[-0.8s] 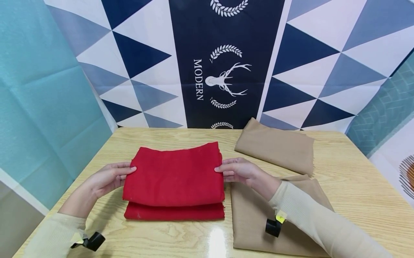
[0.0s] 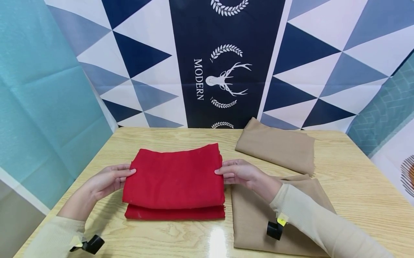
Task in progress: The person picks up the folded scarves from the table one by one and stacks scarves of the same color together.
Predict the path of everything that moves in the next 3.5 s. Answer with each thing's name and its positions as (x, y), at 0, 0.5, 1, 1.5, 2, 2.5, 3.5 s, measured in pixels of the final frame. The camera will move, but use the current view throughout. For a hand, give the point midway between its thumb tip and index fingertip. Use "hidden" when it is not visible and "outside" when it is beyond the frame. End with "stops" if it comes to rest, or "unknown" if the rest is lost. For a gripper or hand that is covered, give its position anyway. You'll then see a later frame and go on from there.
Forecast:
folded red scarf: (175, 178) (175, 182) (176, 185) (176, 185) (176, 186) (175, 186) (184, 185)
left hand: (142, 168) (142, 171) (142, 173) (142, 175) (142, 179) (144, 184) (144, 175)
right hand: (224, 169) (224, 173) (224, 177) (226, 177) (227, 179) (226, 181) (252, 170)

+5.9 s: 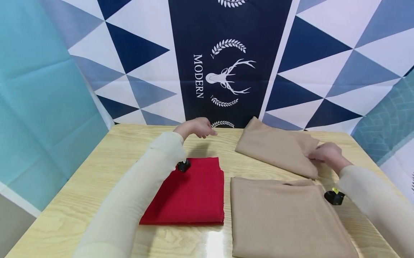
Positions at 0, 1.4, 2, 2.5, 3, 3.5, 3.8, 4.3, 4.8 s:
folded beige scarf: (278, 147) (266, 146) (267, 146) (268, 146) (268, 147) (267, 147) (267, 147) (263, 145) (264, 144)
left hand: (221, 135) (236, 135) (241, 137) (243, 138) (243, 137) (243, 140) (241, 140) (238, 138) (237, 136)

